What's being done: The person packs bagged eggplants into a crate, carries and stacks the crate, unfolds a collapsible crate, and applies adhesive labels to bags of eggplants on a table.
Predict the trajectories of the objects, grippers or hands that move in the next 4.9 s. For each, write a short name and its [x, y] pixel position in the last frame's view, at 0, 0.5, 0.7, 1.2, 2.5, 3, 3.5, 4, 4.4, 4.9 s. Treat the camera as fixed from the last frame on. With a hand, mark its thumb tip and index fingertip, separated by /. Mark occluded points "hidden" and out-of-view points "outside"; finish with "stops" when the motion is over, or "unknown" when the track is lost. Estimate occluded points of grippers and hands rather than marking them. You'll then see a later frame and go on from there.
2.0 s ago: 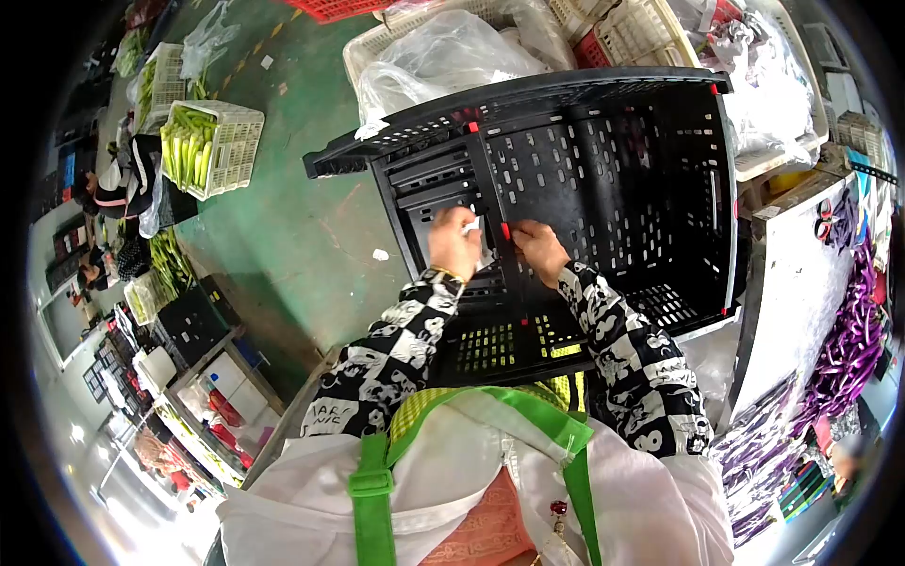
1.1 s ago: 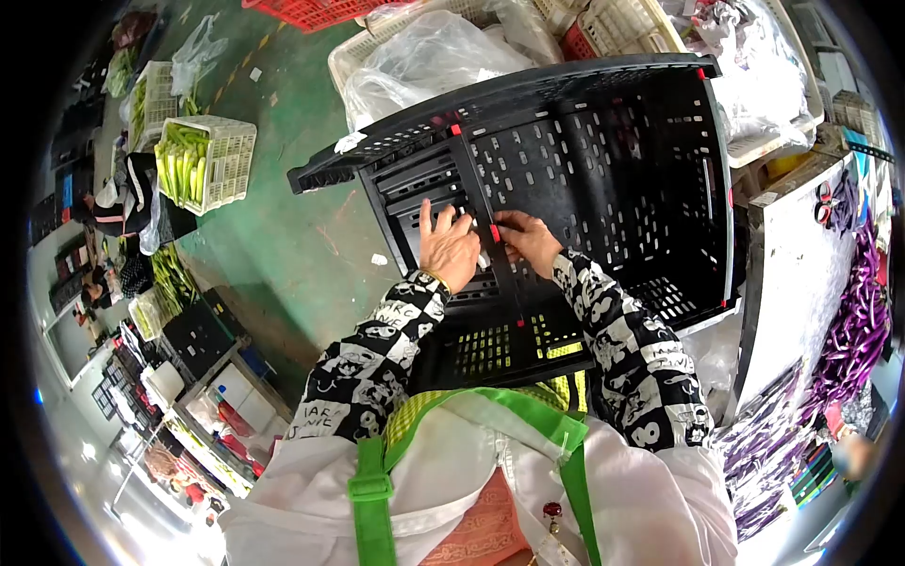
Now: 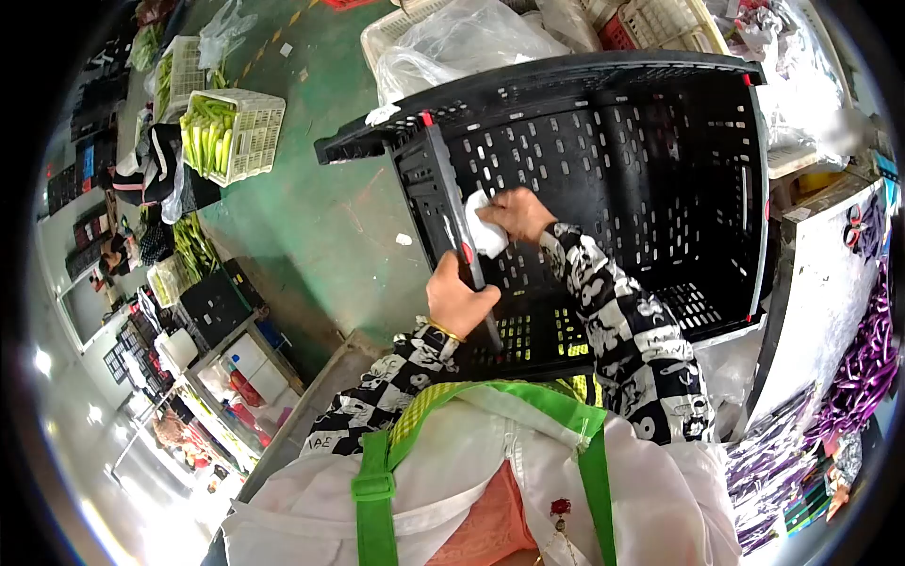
black collapsible crate: [587, 215] [596, 209] [596, 211] [602, 204] [567, 238] [640, 314] [655, 318] [676, 282] [796, 343] [796, 343]
white paper scrap: [485, 226] [599, 141] [738, 82] outside hidden hidden hidden hidden hidden hidden
left hand: [486, 282]/[466, 263] [413, 303]/[406, 291] [411, 302]/[405, 291] [411, 300]/[401, 290] [419, 270]/[416, 224] [493, 327]/[477, 319] [596, 347]/[611, 328] [615, 321]/[628, 290] [686, 412]/[692, 407] [734, 456]/[744, 446]
right hand: [482, 208]/[487, 209] [624, 147]/[615, 135] [757, 111]/[754, 90] outside [739, 235]/[731, 202] [612, 417]/[622, 409] [583, 447]/[587, 445] [618, 455]/[618, 449] [694, 428]/[695, 425] [695, 439]/[686, 436]

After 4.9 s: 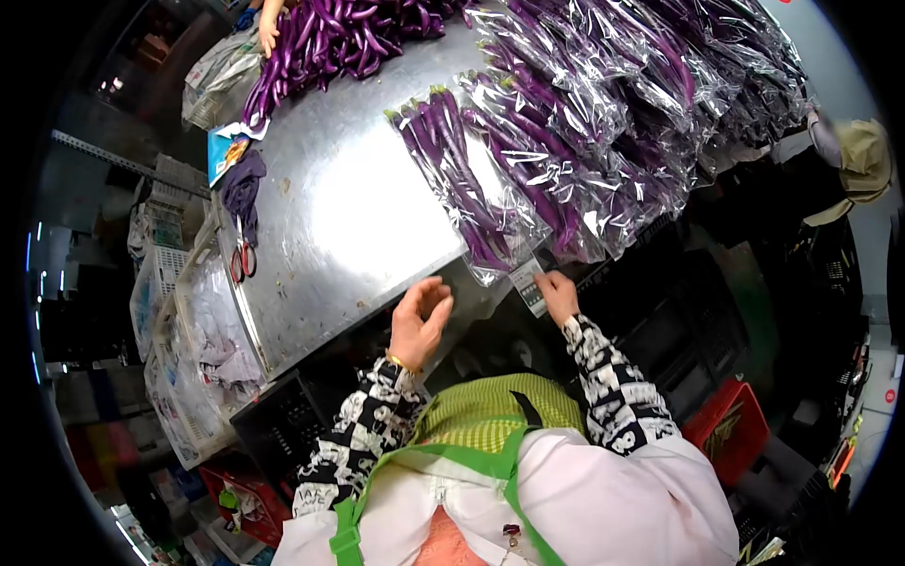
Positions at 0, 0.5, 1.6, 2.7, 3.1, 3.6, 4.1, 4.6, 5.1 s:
strip of adhesive labels: [529, 287] [546, 341] [384, 377] [410, 352] [391, 353] [374, 283] [406, 345] [401, 348] [371, 300]
bag of eggplants: [460, 181] [454, 182] [371, 215] [267, 266] [285, 249] [242, 283] stops
bag of eggplants: hidden hidden hidden hidden hidden hidden [455, 44] [346, 216] [239, 237]
green and white label: hidden hidden [241, 445] [218, 276] [270, 248] [235, 277] stops
left hand: [449, 305]/[439, 284] [509, 318]/[509, 273] [382, 363]/[379, 346] [392, 368]/[391, 367] [384, 350]/[380, 349] [347, 283]/[349, 282] [392, 350]/[395, 341] [398, 355]/[401, 337] [372, 288]/[375, 280]
right hand: [535, 276]/[542, 283] [583, 385]/[591, 395] [395, 287]/[395, 238] [320, 238]/[323, 237] [307, 243]/[307, 219] [558, 118]/[584, 89] [510, 52]/[539, 39] [427, 237]/[439, 223] [377, 255]/[376, 250]

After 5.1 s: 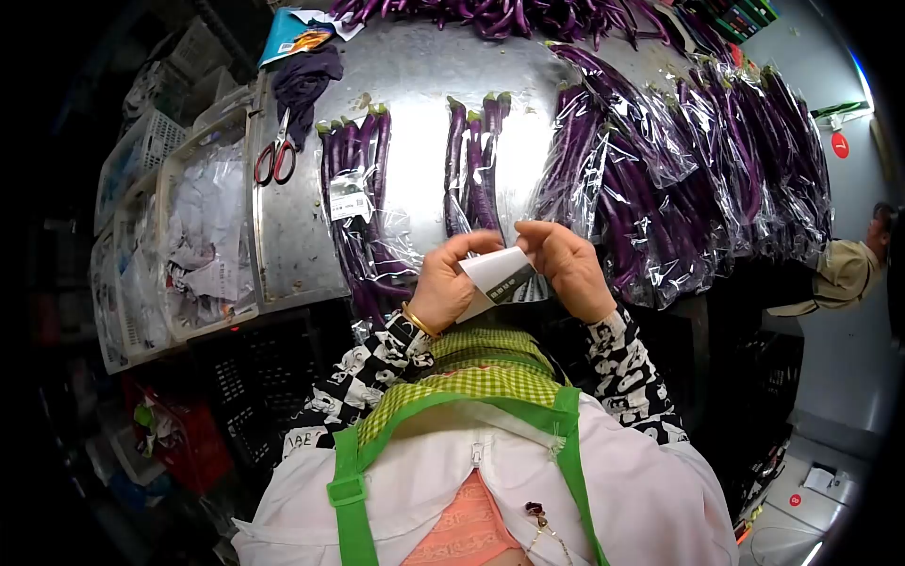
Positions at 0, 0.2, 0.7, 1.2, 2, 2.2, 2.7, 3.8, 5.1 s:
strip of adhesive labels: [495, 277] [493, 282] [490, 276] [488, 298] [508, 310] [520, 265] [519, 298] [514, 265] [535, 296]
bag of eggplants: [632, 116] [632, 116] [632, 116] [632, 116] [632, 116] [632, 93] [613, 101] [445, 182] [445, 182]
green and white label: [509, 284] [508, 290] [498, 266] [485, 160] [423, 155] stops
green and white label: hidden hidden hidden hidden hidden hidden hidden [521, 269] [430, 174]
left hand: [500, 266]/[504, 259] [496, 266]/[496, 260] [502, 269]/[500, 259] [468, 317]/[455, 317] [492, 311]/[492, 300] [501, 261]/[500, 258] [508, 302]/[505, 296] [516, 256]/[514, 253] [528, 296]/[528, 288]
right hand: [533, 239]/[517, 229] [513, 275]/[507, 253] [507, 268]/[504, 254] [483, 160]/[487, 162] [546, 113]/[580, 82] [627, 118]/[662, 108] [595, 91]/[599, 105] [532, 255]/[524, 238] [536, 191]/[557, 156]

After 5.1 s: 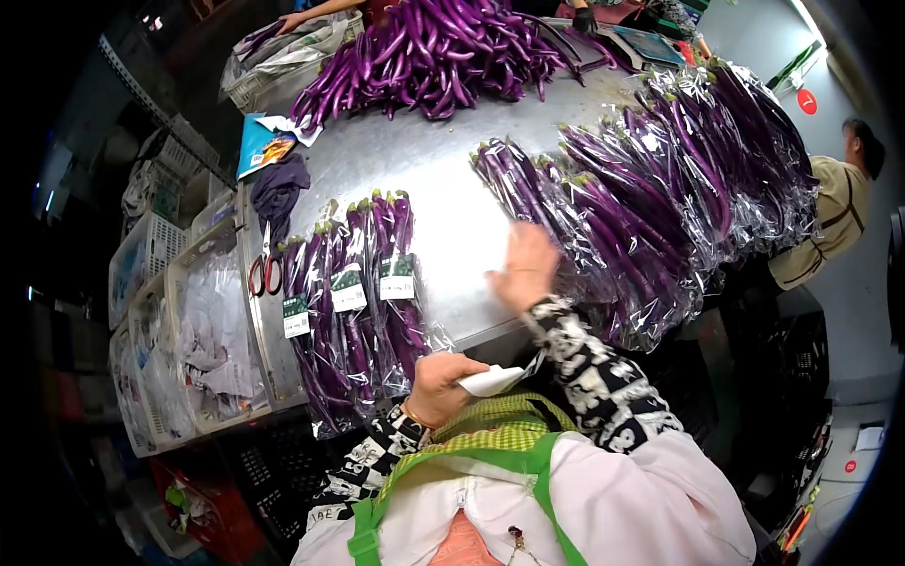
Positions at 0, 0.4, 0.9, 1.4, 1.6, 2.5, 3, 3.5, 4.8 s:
strip of adhesive labels: [495, 379] [520, 393] [504, 360] [496, 364] [492, 372] [512, 356] [537, 400] [551, 415] [526, 370]
bag of eggplants: [530, 209] [522, 230] [457, 283] stops
bag of eggplants: hidden hidden hidden hidden hidden [593, 246] [592, 254] [510, 272] [518, 264]
green and white label: hidden hidden [509, 361] [505, 368] [498, 347] [453, 270] stops
left hand: [488, 380]/[487, 374] [517, 396]/[512, 392] [491, 352]/[490, 353] [501, 350]/[501, 349] [497, 356]/[494, 360] [506, 355]/[504, 349] [543, 404]/[539, 392] [549, 423]/[555, 410] [500, 385]/[496, 384]
right hand: [495, 271]/[508, 233] [533, 259]/[549, 239] [527, 330]/[525, 311] [512, 352]/[511, 343] [504, 329]/[507, 323] [592, 254]/[628, 224] [609, 265]/[632, 252] [509, 280]/[547, 260] [519, 255]/[530, 229]

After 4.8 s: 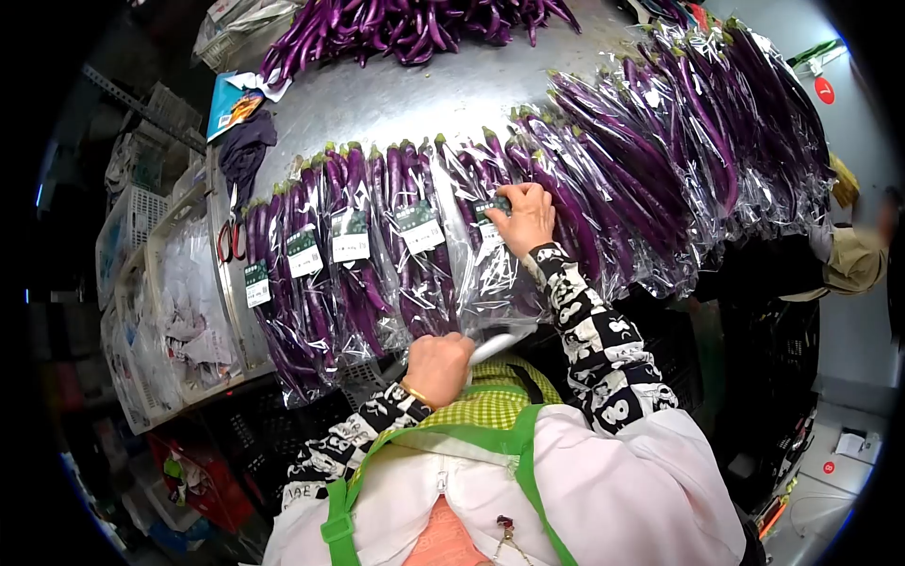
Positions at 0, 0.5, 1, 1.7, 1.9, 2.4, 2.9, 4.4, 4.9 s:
strip of adhesive labels: [495, 344] [501, 365] [504, 405] [445, 339] [449, 337] [453, 339] [455, 336] [488, 374] [512, 406]
bag of eggplants: hidden [579, 203] [588, 217] [421, 236] [421, 236] [421, 236] [428, 246] [306, 287] [306, 287]
bag of eggplants: hidden hidden hidden [555, 182] [555, 182] [555, 182] [555, 182] [572, 185] [494, 177]
green and white label: hidden hidden hidden [468, 334] [469, 335] [478, 311] [426, 240] [291, 257] [291, 257]
left hand: [466, 358]/[461, 358] [494, 371]/[503, 353] [485, 418]/[488, 412] [436, 329]/[439, 319] [450, 318]/[451, 319] [456, 310]/[441, 281] [430, 339]/[424, 304] [483, 380]/[485, 367] [498, 418]/[504, 405]
right hand: [494, 213]/[507, 185] [578, 209]/[600, 208] [587, 170]/[608, 181] [467, 271]/[463, 260] [468, 337]/[460, 311] [481, 294]/[481, 288] [418, 222]/[437, 190] [590, 225]/[605, 206] [503, 223]/[530, 186]

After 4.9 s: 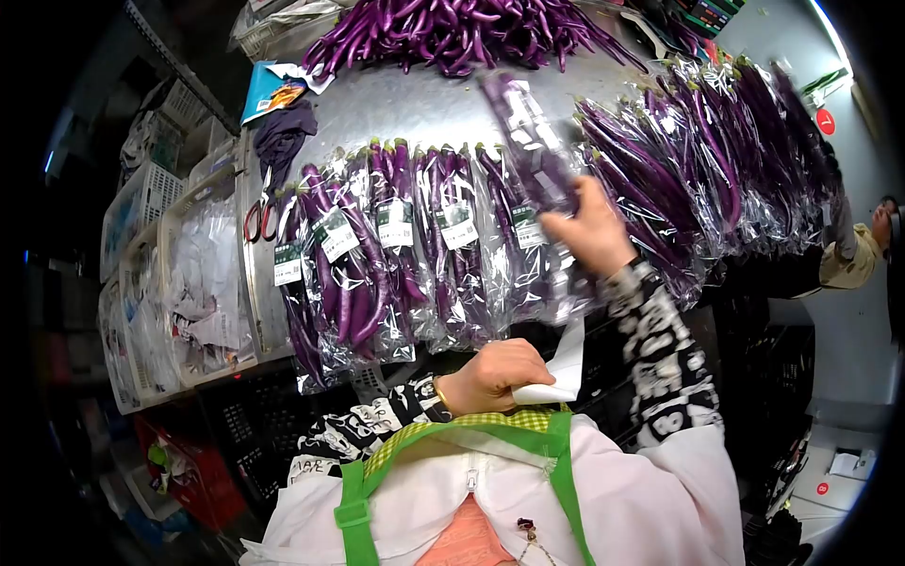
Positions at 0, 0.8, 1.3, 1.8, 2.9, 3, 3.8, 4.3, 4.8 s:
strip of adhesive labels: [557, 379] [497, 310] [495, 325] [488, 360] [557, 376] [542, 385] [525, 313] [520, 309] [523, 340]
bag of eggplants: [544, 177] [465, 231] stops
bag of eggplants: hidden hidden hidden [640, 181] [526, 233] [528, 222] [535, 219] stops
bag of eggplants: hidden hidden hidden hidden [640, 217] [640, 217] [640, 217] [640, 217] [636, 198]
green and white label: hidden [507, 317] [500, 272] [468, 230] stops
green and white label: hidden hidden hidden hidden hidden hidden [534, 323] [551, 257] [526, 208]
left hand: [542, 393]/[550, 378] [497, 294]/[499, 295] [489, 342]/[467, 354] [480, 356]/[472, 352] [534, 392]/[545, 378] [531, 393]/[537, 380] [520, 293]/[523, 273] [518, 321]/[506, 314] [513, 331]/[503, 328]
right hand: [548, 218]/[570, 190] [511, 299]/[501, 282] [498, 240]/[497, 238] [538, 183]/[568, 143] [523, 216]/[549, 202] [516, 228]/[545, 214] [538, 306]/[532, 289] [550, 231]/[549, 227] [607, 207]/[640, 179]

